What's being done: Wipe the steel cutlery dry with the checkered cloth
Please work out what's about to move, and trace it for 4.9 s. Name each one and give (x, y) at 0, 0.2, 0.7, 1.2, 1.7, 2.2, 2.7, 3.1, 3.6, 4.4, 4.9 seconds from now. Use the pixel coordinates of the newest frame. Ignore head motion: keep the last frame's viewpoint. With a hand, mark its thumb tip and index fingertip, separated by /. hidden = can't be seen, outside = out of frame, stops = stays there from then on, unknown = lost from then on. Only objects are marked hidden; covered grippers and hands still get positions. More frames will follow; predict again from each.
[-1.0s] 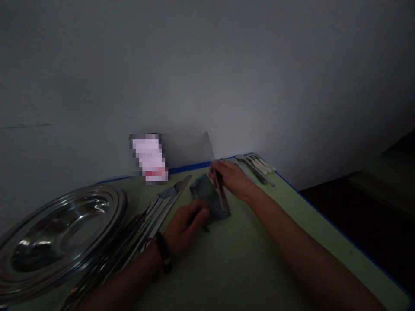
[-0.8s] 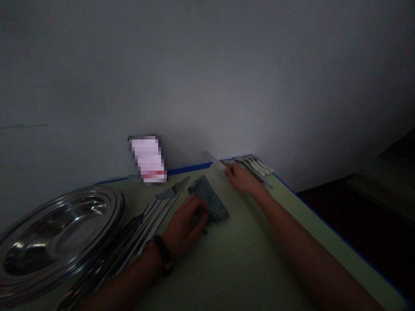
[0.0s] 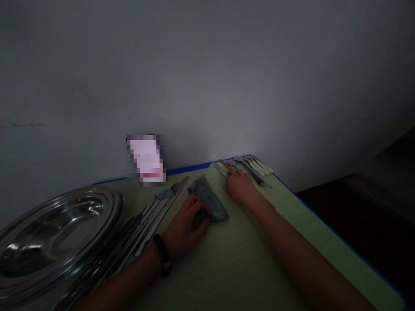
steel table knife: (162, 213) (162, 213) (162, 213) (162, 213) (162, 213) (162, 213) (163, 216) (161, 220) (188, 222) (186, 210) (186, 208)
blue-green checkered cloth: (208, 199) (208, 199) (208, 199) (208, 199) (207, 202) (200, 199) (202, 195) (214, 186) (210, 189) (215, 184) (208, 191)
left hand: (205, 220)/(211, 215) (205, 221)/(211, 216) (206, 221)/(211, 218) (205, 222)/(211, 219) (205, 223)/(208, 223) (160, 219)/(172, 214) (162, 218)/(167, 219) (168, 220)/(173, 218) (195, 213)/(194, 222) (192, 199)/(194, 214) (192, 198)/(194, 210)
right hand: (231, 180)/(228, 180) (229, 183)/(224, 177) (233, 179)/(230, 177) (236, 178)/(232, 178) (206, 181)/(204, 183) (205, 191)/(207, 192) (208, 186)/(212, 189) (217, 177)/(214, 175) (205, 187)/(208, 183) (227, 167)/(220, 168) (214, 182)/(215, 167)

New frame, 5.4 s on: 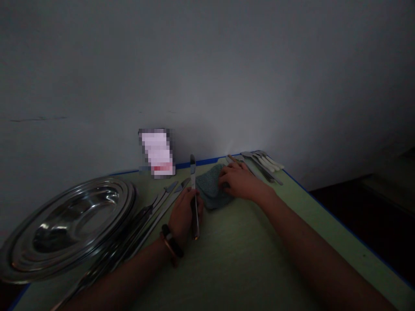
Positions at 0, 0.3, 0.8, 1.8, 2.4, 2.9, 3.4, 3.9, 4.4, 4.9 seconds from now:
steel table knife: (194, 195) (192, 194) (190, 190) (192, 190) (189, 190) (190, 190) (197, 196) (203, 185) (202, 193) (201, 193)
blue-green checkered cloth: (215, 187) (220, 188) (218, 188) (224, 198) (226, 203) (224, 199) (223, 161) (227, 159) (236, 143) (212, 171)
right hand: (225, 191)/(220, 191) (227, 180)/(222, 181) (230, 200)/(224, 200) (224, 203)/(219, 204) (215, 207)/(212, 206) (225, 228)/(215, 201) (225, 159)/(223, 155) (228, 155)/(228, 151) (230, 151)/(231, 142) (207, 165)/(210, 163)

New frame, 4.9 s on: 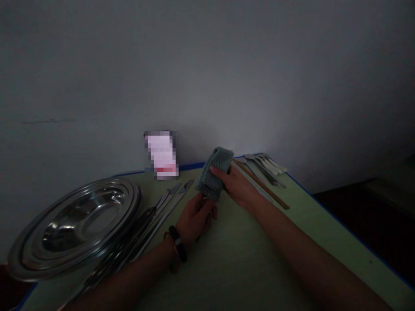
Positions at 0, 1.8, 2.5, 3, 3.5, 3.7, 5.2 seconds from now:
steel table knife: (207, 195) (221, 193) (228, 190) (216, 190) (221, 195) (219, 193) (221, 180)
blue-green checkered cloth: (216, 173) (225, 171) (238, 165) (216, 181) (222, 180) (225, 179) (219, 181)
left hand: (216, 199)/(215, 203) (221, 207)/(220, 216) (223, 210)/(226, 217) (217, 202)/(219, 209) (226, 216)/(227, 221) (220, 207)/(219, 224) (217, 199)/(210, 221)
right hand: (211, 167)/(214, 165) (229, 159)/(219, 166) (246, 153)/(234, 159) (221, 172)/(214, 181) unknown

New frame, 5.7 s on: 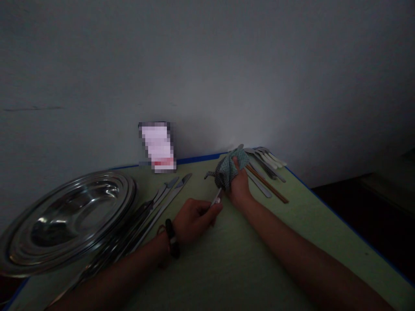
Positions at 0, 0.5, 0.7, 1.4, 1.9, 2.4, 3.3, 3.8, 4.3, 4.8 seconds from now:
steel table knife: (224, 181) (223, 182) (218, 186) (210, 197) (204, 205) (203, 206) (202, 208) stops
blue-green checkered cloth: (226, 167) (235, 161) (227, 165) (213, 174) (215, 175) (214, 174) (212, 173) (213, 175) (214, 177) (210, 179)
left hand: (221, 205)/(209, 227) (218, 202)/(223, 203) (214, 195)/(219, 202) unknown

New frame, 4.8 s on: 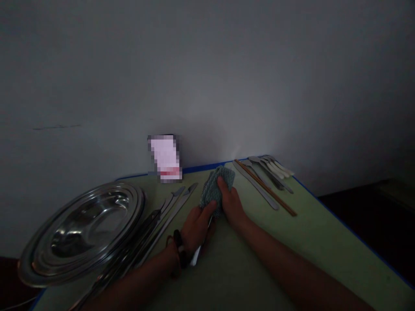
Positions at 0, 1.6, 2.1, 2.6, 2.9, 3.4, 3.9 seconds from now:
steel table knife: (209, 222) (205, 218) (205, 217) (204, 219) (200, 215) (203, 210) (199, 211)
left hand: (216, 200)/(213, 228) (202, 229)/(214, 222) (205, 228)/(213, 221) (205, 228)/(213, 223) (200, 228)/(205, 220) (200, 227)/(200, 209) (196, 225)/(196, 208)
right hand: (220, 176)/(213, 188) (225, 174)/(217, 179) (221, 174)/(217, 177) unknown

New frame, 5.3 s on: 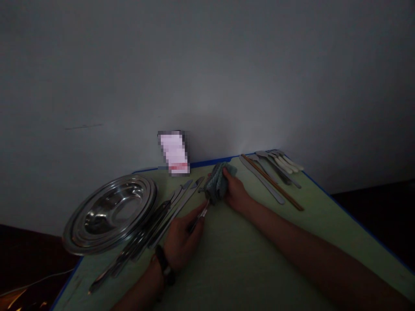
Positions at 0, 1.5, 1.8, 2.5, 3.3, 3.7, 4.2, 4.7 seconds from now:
steel table knife: (208, 203) (219, 202) (219, 203) (217, 209) stops
left hand: (205, 218)/(207, 203) (213, 231)/(215, 208) (213, 239)/(217, 208) (215, 241)/(219, 208) (215, 240)/(219, 208) (214, 241)/(219, 207) stops
right hand: (222, 168)/(217, 172) (235, 164)/(227, 169) (233, 165)/(226, 171) (227, 163)/(221, 171) (225, 164)/(220, 171) stops

